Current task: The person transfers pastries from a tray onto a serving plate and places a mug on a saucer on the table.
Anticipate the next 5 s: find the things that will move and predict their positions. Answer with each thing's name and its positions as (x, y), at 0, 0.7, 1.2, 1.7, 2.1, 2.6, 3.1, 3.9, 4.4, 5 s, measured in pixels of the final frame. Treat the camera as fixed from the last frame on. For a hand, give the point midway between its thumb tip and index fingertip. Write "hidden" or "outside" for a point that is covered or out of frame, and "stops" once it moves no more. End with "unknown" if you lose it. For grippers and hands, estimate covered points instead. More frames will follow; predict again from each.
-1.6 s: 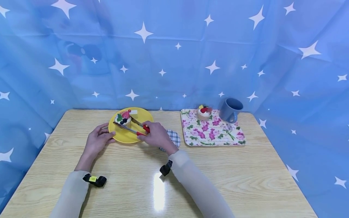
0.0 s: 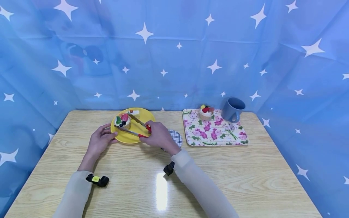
metal tongs with red handles: (139, 130) (143, 130) (148, 130) (154, 130) (159, 131) (166, 130) (174, 129) (186, 126) (193, 123) (200, 120)
right hand: (146, 132) (150, 133) (154, 134) (159, 134) (164, 134) (171, 133) (179, 132) (191, 128) (197, 124) (204, 122)

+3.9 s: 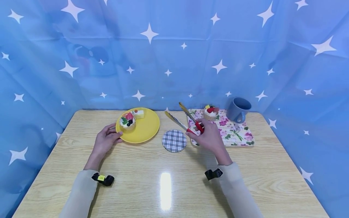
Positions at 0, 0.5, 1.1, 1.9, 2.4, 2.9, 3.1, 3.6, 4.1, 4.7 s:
metal tongs with red handles: (190, 126) (197, 123) (204, 120) (213, 119) (218, 119) (221, 120) (222, 121) (221, 123) stops
right hand: (195, 128) (202, 124) (209, 123) (218, 121) (223, 121) (227, 121) (228, 122) (226, 125) stops

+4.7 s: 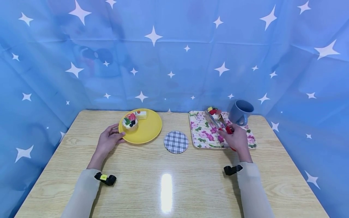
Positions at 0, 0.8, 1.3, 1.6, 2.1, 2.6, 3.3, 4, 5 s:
cream tart with strawberry and chocolate: (213, 114) (212, 113) (208, 112) (205, 111) (197, 112) (190, 113) (181, 114) (173, 116) (165, 117)
metal tongs with red handles: (222, 126) (222, 126) (219, 125) (216, 125) (209, 125) (203, 126) (195, 127) (187, 128) (179, 129)
right hand: (228, 129) (227, 128) (224, 127) (221, 127) (213, 128) (207, 129) (198, 130) (190, 132) (183, 133)

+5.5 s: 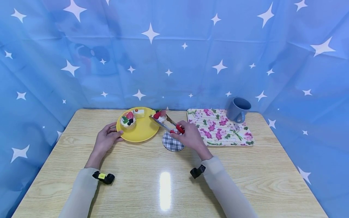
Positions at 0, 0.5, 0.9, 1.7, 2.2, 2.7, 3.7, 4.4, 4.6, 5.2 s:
cream tart with strawberry and chocolate: (159, 116) (156, 116) (153, 117) (147, 119) stops
metal tongs with red handles: (173, 127) (170, 127) (166, 127) (160, 128) (161, 128) (162, 129) (169, 130) (178, 132) (181, 132) (191, 131)
right hand: (177, 131) (173, 131) (170, 130) (165, 131) (166, 132) (167, 132) (173, 133) (182, 135) (186, 134) (195, 133)

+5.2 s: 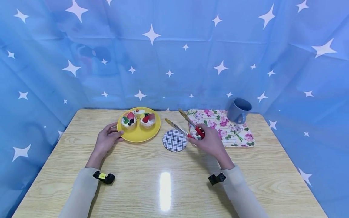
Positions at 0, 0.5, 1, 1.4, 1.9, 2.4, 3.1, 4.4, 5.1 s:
metal tongs with red handles: (191, 131) (200, 132) (207, 132) (216, 134) (223, 138) (229, 143) (235, 148) (234, 151) (234, 151)
right hand: (195, 133) (204, 133) (212, 133) (221, 135) (227, 139) (234, 144) (240, 150) (240, 153) (241, 146)

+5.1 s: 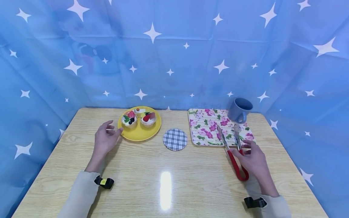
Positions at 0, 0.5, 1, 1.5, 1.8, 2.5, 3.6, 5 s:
left hand: (121, 124) (130, 124) (147, 130) (160, 135) (165, 137) (173, 139) stops
right hand: (242, 146) (246, 140) (251, 130) (251, 121) (251, 118) (251, 116) (245, 115) (248, 116)

